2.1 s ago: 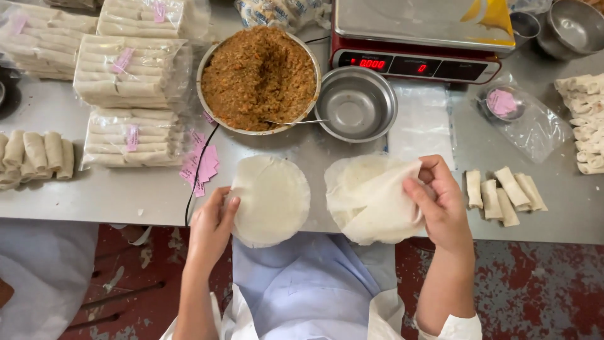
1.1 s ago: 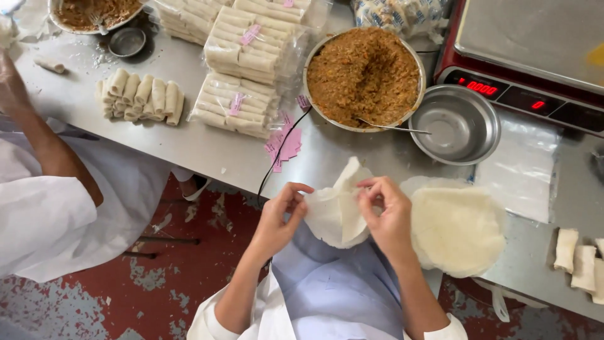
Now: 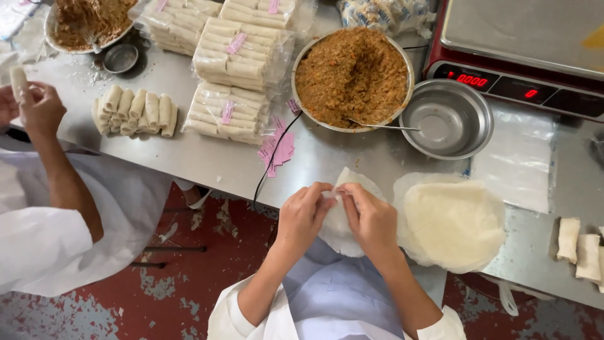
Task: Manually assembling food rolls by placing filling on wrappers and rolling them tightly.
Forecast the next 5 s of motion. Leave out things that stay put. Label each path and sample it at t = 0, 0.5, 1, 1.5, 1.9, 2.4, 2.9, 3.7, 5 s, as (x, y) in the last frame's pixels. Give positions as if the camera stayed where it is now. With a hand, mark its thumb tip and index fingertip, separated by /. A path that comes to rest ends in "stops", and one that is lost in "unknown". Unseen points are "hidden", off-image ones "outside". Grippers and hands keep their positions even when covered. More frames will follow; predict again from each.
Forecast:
stack of round wrappers: (451, 223) (451, 223) (451, 223) (451, 223) (451, 225) (472, 244) (293, 176) (274, 176) (274, 176)
thin round wrapper: (351, 210) (361, 219) (421, 220) (581, 292) (586, 314) (552, 285) (510, 270) (407, 225) (397, 208)
thin round wrapper: hidden (330, 219) (339, 223) (421, 219) (448, 221) hidden hidden hidden hidden
left hand: (334, 200)/(330, 190) (311, 197)/(313, 212) (315, 196)/(320, 206) (428, 225)/(442, 210) (450, 208)/(433, 184) (495, 237)/(488, 207) (306, 156)/(296, 133) (387, 215)/(386, 203) (379, 209)/(378, 190)
right hand: (342, 194)/(339, 193) (354, 190)/(356, 195) (449, 210)/(441, 214) outside outside (589, 257)/(595, 246) (555, 278)/(557, 258) (422, 229)/(433, 189) (390, 196)/(400, 168)

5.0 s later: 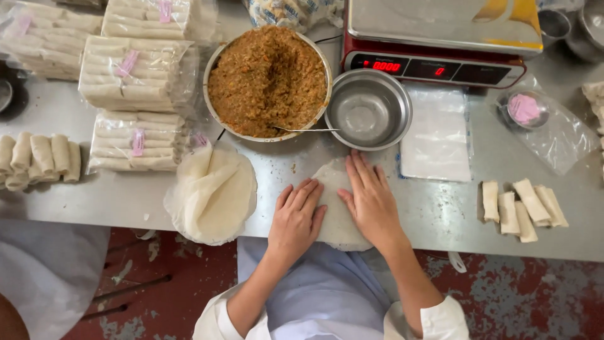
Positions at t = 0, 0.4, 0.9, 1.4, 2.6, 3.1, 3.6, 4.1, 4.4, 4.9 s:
metal fork: (305, 130) (305, 130) (305, 130) (305, 130) (289, 97) (363, 153) (384, 225) (375, 226) (372, 232) (380, 227)
dollop of orange-brown filling: hidden hidden hidden hidden (253, 107) (327, 155) (345, 223) (344, 219) stops
left hand: (326, 206)/(322, 187) (320, 204)/(320, 189) (309, 208)/(317, 190) (311, 208)/(317, 191) (310, 205)/(316, 191) (318, 221)/(322, 210) (331, 241)/(332, 241) stops
right hand: (334, 191)/(338, 161) (338, 155)/(344, 133) (332, 202)/(338, 172) (331, 145)/(328, 119) (298, 95)/(303, 100) (389, 161)/(379, 156) (418, 238)/(409, 225) (405, 242)/(393, 228) (403, 246)/(391, 235) (412, 240)/(401, 231)

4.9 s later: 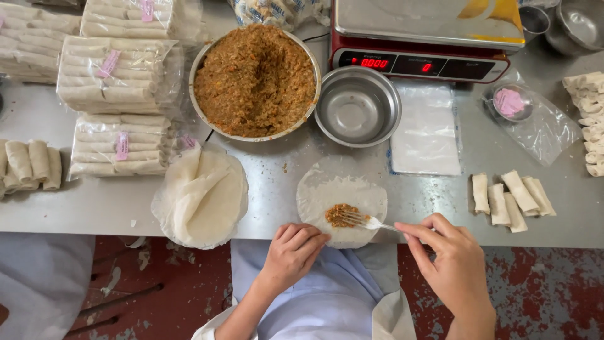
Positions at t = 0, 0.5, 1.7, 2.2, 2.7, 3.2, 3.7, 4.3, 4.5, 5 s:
thin round wrapper: (342, 202) (342, 202) (342, 202) (344, 201) (341, 193) (341, 193) (339, 196) (339, 193) stops
metal fork: (375, 223) (363, 206) (359, 208) (318, 119) (300, 118) stops
left hand: (322, 237)/(327, 238) (323, 238)/(326, 237) (322, 239)/(327, 237) (328, 236)/(327, 238) (331, 208)/(325, 207) (337, 215)/(332, 209) (326, 215)/(327, 201) (314, 207)/(314, 208) (332, 215)/(335, 211) (333, 215)/(336, 207)
right hand: (407, 234)/(396, 225) (394, 214)/(384, 209) (386, 212)/(375, 202) (345, 124)/(334, 123) (342, 186)/(332, 176) (344, 216)/(342, 207) (351, 222)/(357, 198) (376, 208)/(368, 201) (346, 218)/(349, 198) (345, 214)/(339, 207)

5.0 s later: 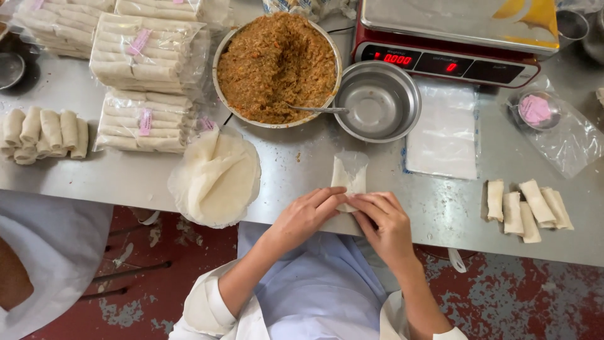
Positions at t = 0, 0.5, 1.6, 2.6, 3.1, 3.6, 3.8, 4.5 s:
thin round wrapper: (349, 183) (351, 182) (353, 172) (354, 183) (517, 215) (511, 212) stops
thin round wrapper: hidden hidden hidden hidden (222, 177) (234, 170) (328, 202) (330, 210)
left hand: (340, 209)/(344, 200) (345, 188)/(341, 189) (342, 169)/(339, 169) (349, 190)/(354, 181) (223, 173)/(215, 158) (240, 178)/(240, 181) (323, 194)/(320, 189) (331, 190)/(325, 184)
right hand: (352, 208)/(347, 201) (354, 197)/(356, 191) (365, 174)/(361, 169) (359, 190)/(358, 178) (523, 226)/(531, 221) (534, 217)/(536, 213) (408, 218)/(412, 182) (349, 174)/(354, 171)

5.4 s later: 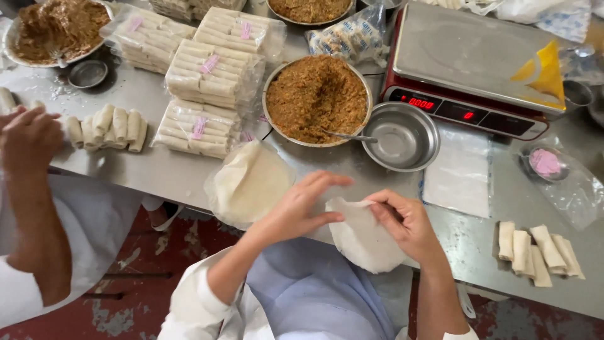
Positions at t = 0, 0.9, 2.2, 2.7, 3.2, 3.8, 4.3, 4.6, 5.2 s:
thin round wrapper: (368, 234) (367, 212) (368, 215) (368, 215) (368, 215) (368, 215) (368, 215) (368, 215) (370, 208)
metal fork: (350, 136) (350, 136) (340, 135) (340, 114) (350, 107) (364, 138) (391, 229) (402, 229) (331, 132)
dollop of orange-brown filling: hidden hidden hidden hidden (322, 107) (332, 132) (364, 222) stops
left hand: (342, 214)/(346, 184) (358, 240)/(354, 222) (342, 206)/(350, 193) (341, 202)/(348, 193) (340, 203)/(347, 193) (339, 207)/(346, 197) (348, 248)/(349, 243) (350, 243)/(350, 242) (358, 223)/(354, 223)
right hand: (372, 203)/(365, 205) (390, 202)/(392, 182) (350, 143)/(353, 137) (358, 109)/(361, 113) (361, 107)/(373, 110) (379, 141)/(387, 142) (414, 231)/(414, 232) (430, 234)/(432, 227) (349, 124)/(349, 132)

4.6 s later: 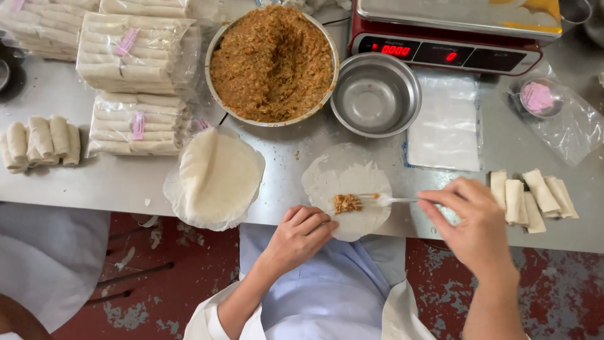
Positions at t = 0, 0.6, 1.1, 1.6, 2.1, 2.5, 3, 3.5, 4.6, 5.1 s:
thin round wrapper: (346, 192) (351, 188) (347, 177) (350, 181) (351, 183) (349, 185) (352, 178) (349, 175) (350, 173) (352, 166)
metal fork: (389, 200) (295, 104) (320, 107) stops
left hand: (334, 226)/(334, 225) (340, 202)/(336, 203) (345, 188)/(344, 182) (344, 213)/(339, 204) (337, 215)/(336, 194) (324, 212)/(327, 197) (341, 203)/(343, 202) (345, 207)/(345, 201) (341, 177)/(339, 177) (340, 174)/(339, 169)
right hand: (419, 205)/(421, 197) (312, 92)/(314, 101) (353, 201)/(351, 189) (352, 212)/(354, 205) (360, 219)/(367, 195) (373, 214)/(371, 194) (358, 206)/(356, 196) (361, 195)/(360, 188) (359, 179)/(355, 178) (363, 174)/(359, 167)

